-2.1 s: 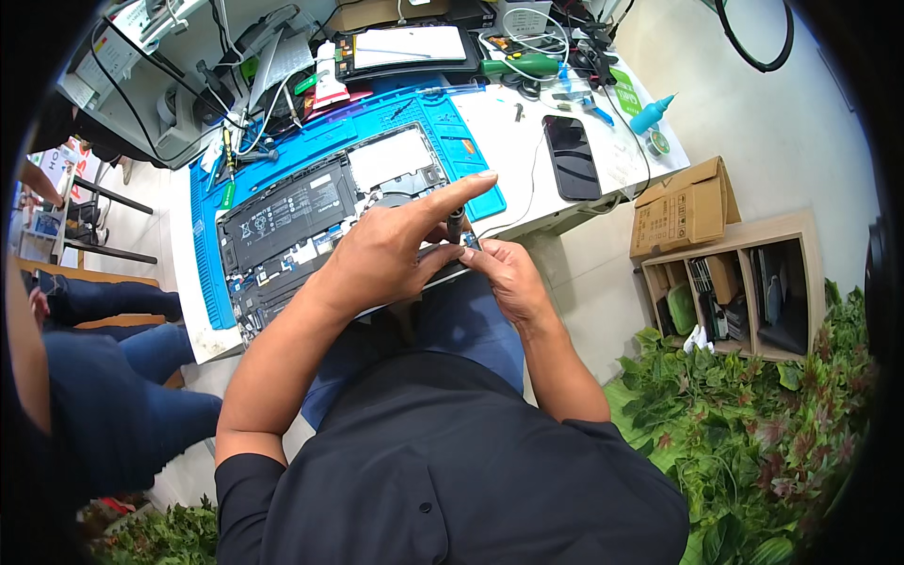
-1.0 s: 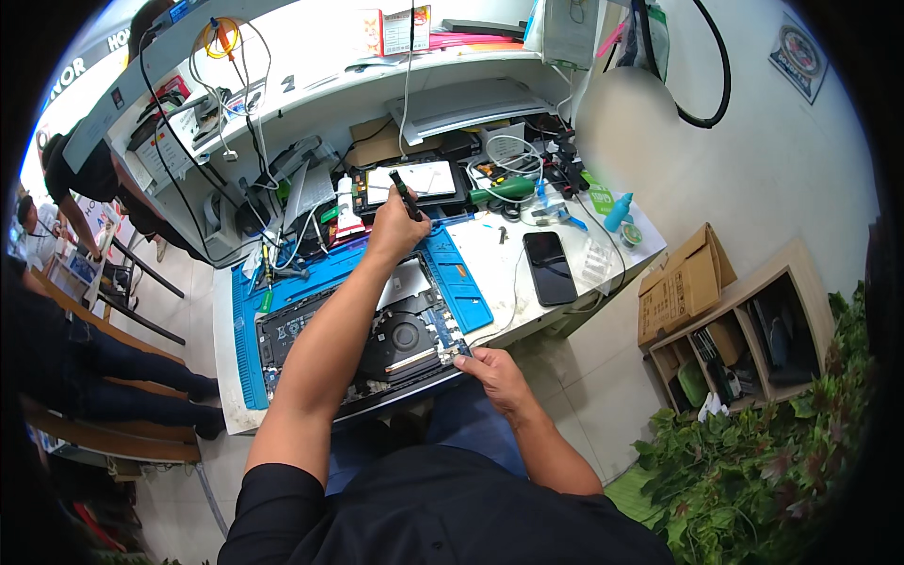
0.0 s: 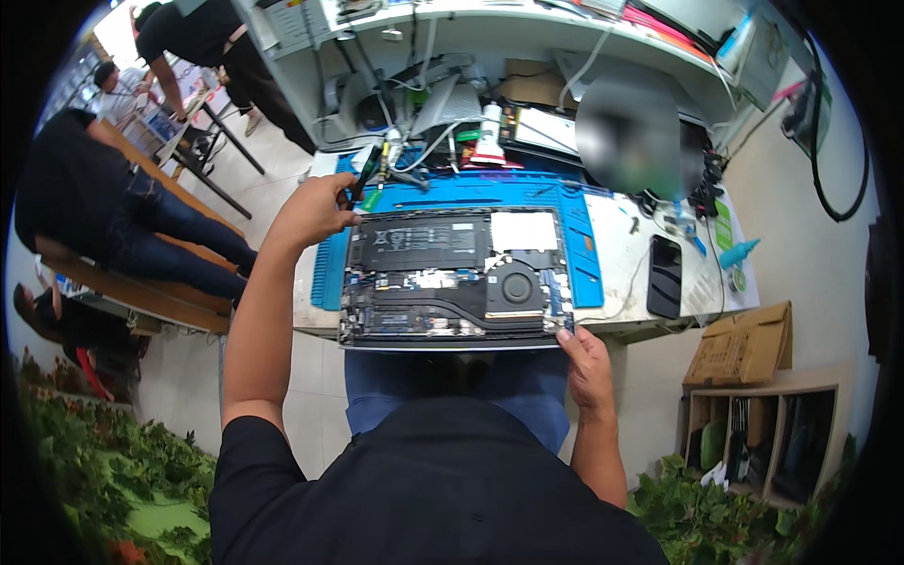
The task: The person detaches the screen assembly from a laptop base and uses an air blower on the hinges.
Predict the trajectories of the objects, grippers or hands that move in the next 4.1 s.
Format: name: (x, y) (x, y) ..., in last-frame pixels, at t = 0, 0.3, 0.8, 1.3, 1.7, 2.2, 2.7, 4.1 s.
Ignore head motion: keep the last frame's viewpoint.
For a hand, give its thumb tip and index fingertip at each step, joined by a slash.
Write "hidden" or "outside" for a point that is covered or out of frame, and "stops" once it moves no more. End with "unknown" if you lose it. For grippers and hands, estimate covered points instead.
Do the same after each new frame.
black and green screwdriver: (362, 179) (349, 194) stops
laptop screen assembly: (452, 346) (452, 346) (452, 346) (470, 353) (463, 356) (458, 371) (486, 380) (450, 225)
left hand: (355, 222)/(354, 201) (342, 223)/(340, 203) (314, 279)/(312, 276) (369, 352)/(368, 340) (349, 358)/(335, 352) (331, 365)/(322, 353) (325, 366)/(311, 342) (304, 245)/(292, 230)
right hand: (562, 332)/(551, 328) (577, 329)/(564, 322) (580, 329)/(572, 320) (588, 342)/(574, 327) (575, 347)/(586, 336) (575, 365)/(589, 361) (656, 385)/(668, 376) (600, 229)/(618, 225)

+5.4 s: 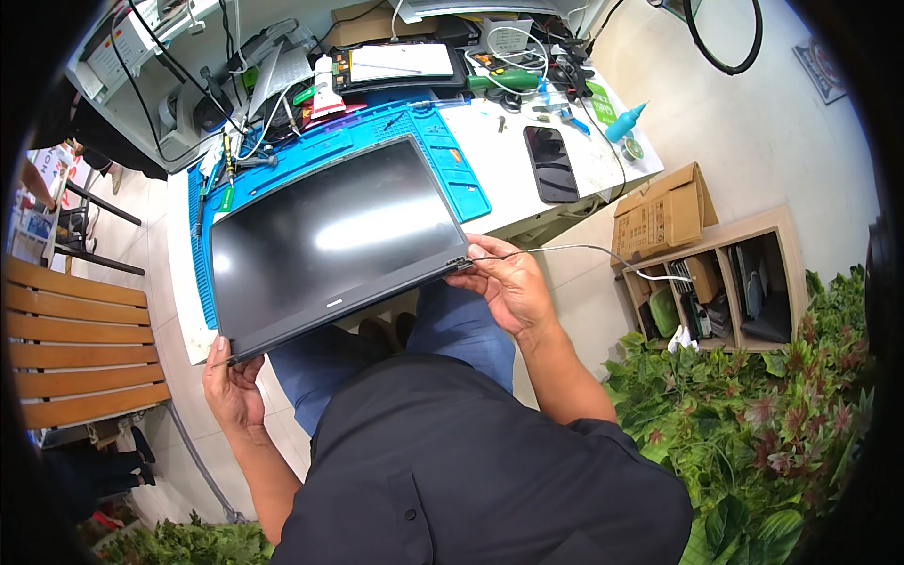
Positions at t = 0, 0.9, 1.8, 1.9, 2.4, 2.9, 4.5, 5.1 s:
laptop screen assembly: (333, 243) (331, 243) (429, 181) (466, 185) (556, 228) (567, 246) (580, 277) (563, 262)
laptop base with exposed internals: (336, 242) (336, 242) (336, 242) (336, 242) (338, 234) (335, 238) (484, 11) outside
left hand: (216, 341)/(227, 326) (226, 341)/(227, 312) (295, 332)/(346, 351) (300, 340)/(333, 347) (251, 344)/(257, 324) (260, 358)/(260, 306) (457, 30)/(456, 12) outside/(417, 2)
right hand: (477, 252)/(462, 238) (486, 232)/(451, 237) (540, 237)/(521, 223) (574, 244)/(558, 222) (628, 284)/(627, 246) (644, 301)/(645, 259) (652, 329)/(655, 289) (638, 312)/(639, 277)

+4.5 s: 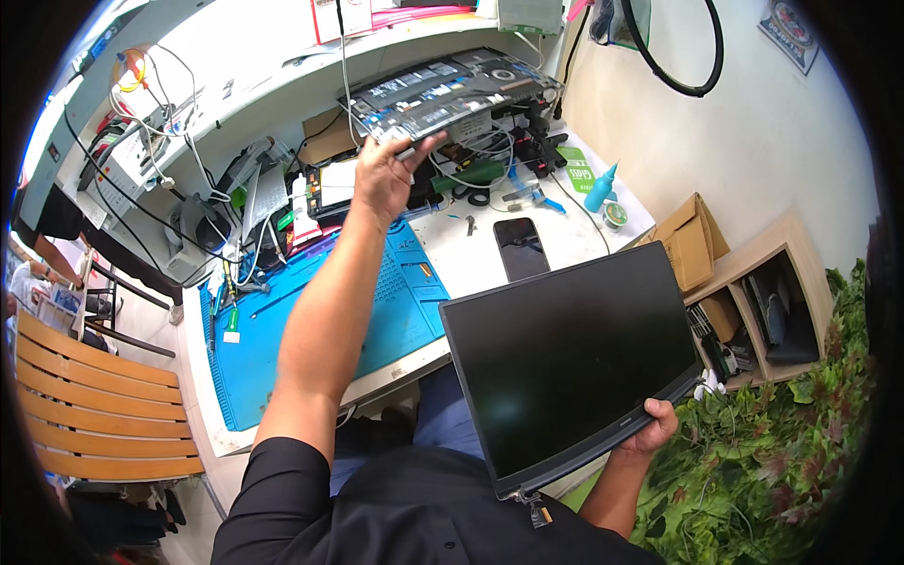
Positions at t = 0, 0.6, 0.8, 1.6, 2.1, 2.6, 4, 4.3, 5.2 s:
laptop screen assembly: (572, 364) (551, 354) (544, 356) (523, 356) (515, 351) (411, 340) (329, 368) (320, 372) (329, 373)
laptop base with exposed internals: (449, 93) (434, 80) (431, 81) (436, 82) (430, 84) (464, 70) (464, 70) (464, 70) hidden
left hand: (407, 137)/(406, 115) (380, 102)/(376, 104) (382, 110)/(351, 112) (397, 135)/(361, 127) (389, 146)/(358, 132) (253, 340)/(263, 334) (271, 463)/(272, 451) (269, 454)/(271, 442) (270, 480)/(260, 443)
right hand: (652, 406)/(653, 362) (632, 393)/(632, 356) (630, 396)/(627, 355) (614, 387)/(608, 361) (609, 381)/(600, 343) (499, 378)/(479, 343) (506, 377)/(501, 371) (500, 339)/(492, 322) (449, 395)/(433, 375)

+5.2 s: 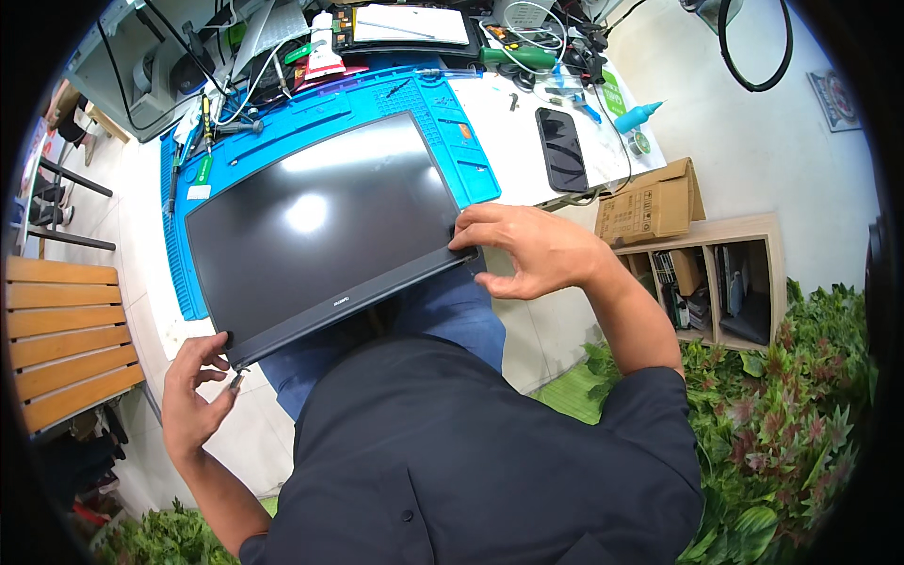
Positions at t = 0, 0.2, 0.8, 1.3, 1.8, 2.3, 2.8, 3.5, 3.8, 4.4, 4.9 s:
left hand: (237, 385)/(225, 336) (253, 383)/(229, 340) (254, 369)/(243, 354) (261, 430)/(232, 350) (406, 291)/(395, 266) (435, 278)/(427, 249) (442, 273)/(439, 244) (442, 274)/(441, 242) (436, 280)/(440, 254) stops
right hand: (481, 272)/(461, 247) (469, 282)/(461, 251) (465, 264)/(466, 259) (470, 263)/(469, 259) (467, 267)/(463, 255) (465, 271)/(459, 252) (457, 269)/(479, 221) (482, 244)/(467, 237) (480, 255)/(466, 244) (472, 241)/(472, 243) (462, 234)/(474, 245)

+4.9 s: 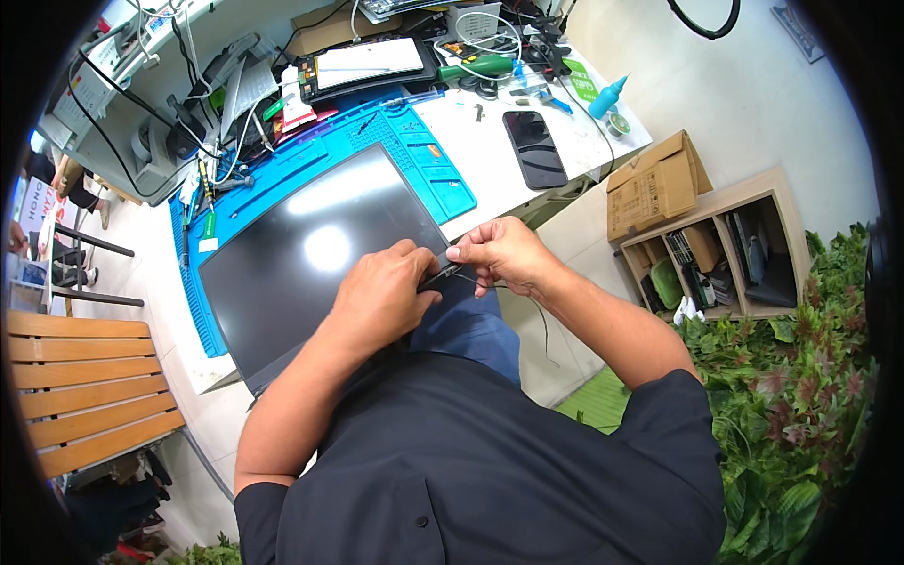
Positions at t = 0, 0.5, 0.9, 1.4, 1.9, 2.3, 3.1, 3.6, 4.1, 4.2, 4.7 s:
laptop screen assembly: (319, 263) (328, 261) stops
left hand: (428, 291)/(427, 272) (432, 243)/(440, 238) (431, 246)/(432, 240) (427, 252)/(431, 242) (431, 250)/(427, 239) (429, 240)/(429, 233) (423, 238)/(425, 233) (417, 238)/(421, 230) (418, 236)/(423, 226) stops
right hand: (447, 248)/(462, 257) (445, 249)/(456, 261) (443, 250)/(452, 263) (445, 250)/(453, 266) (446, 248)/(454, 260) (442, 246)/(444, 258) (444, 241)/(452, 243) (440, 243)/(450, 241) stops

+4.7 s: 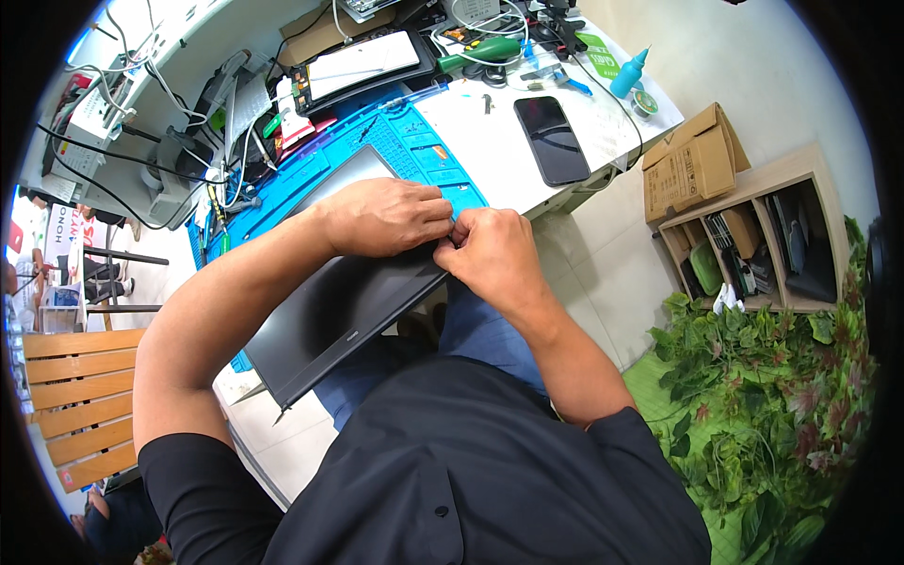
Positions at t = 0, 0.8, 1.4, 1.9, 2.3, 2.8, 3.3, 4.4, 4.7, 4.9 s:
left hand: (423, 240)/(435, 228) (423, 240)/(433, 230) (423, 241)/(437, 228) (422, 243)/(436, 228) (418, 238)/(438, 226) (383, 197)/(394, 183) (415, 229)/(433, 217) (435, 229)/(436, 218) (394, 230)/(400, 214) (205, 287)/(207, 285)

